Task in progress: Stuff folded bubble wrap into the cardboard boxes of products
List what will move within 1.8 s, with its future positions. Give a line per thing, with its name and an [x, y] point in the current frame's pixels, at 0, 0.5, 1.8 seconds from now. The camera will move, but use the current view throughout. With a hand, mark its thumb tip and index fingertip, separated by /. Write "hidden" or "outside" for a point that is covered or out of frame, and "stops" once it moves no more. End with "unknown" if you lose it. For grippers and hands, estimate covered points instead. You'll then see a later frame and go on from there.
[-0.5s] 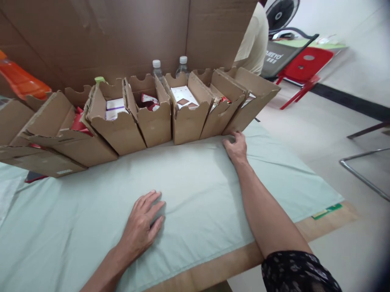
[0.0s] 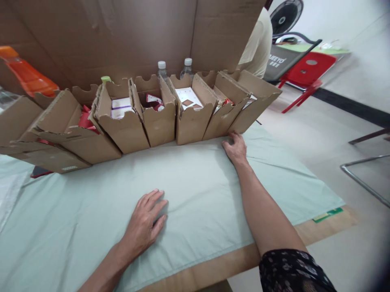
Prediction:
cardboard box with dark red packet: [157, 114] [157, 114] [228, 181]
left hand: [160, 213]/[167, 203] [161, 212]/[168, 202] [165, 215]/[164, 189]
right hand: [223, 141]/[226, 133] [199, 144]/[197, 137] [244, 222]/[243, 214]

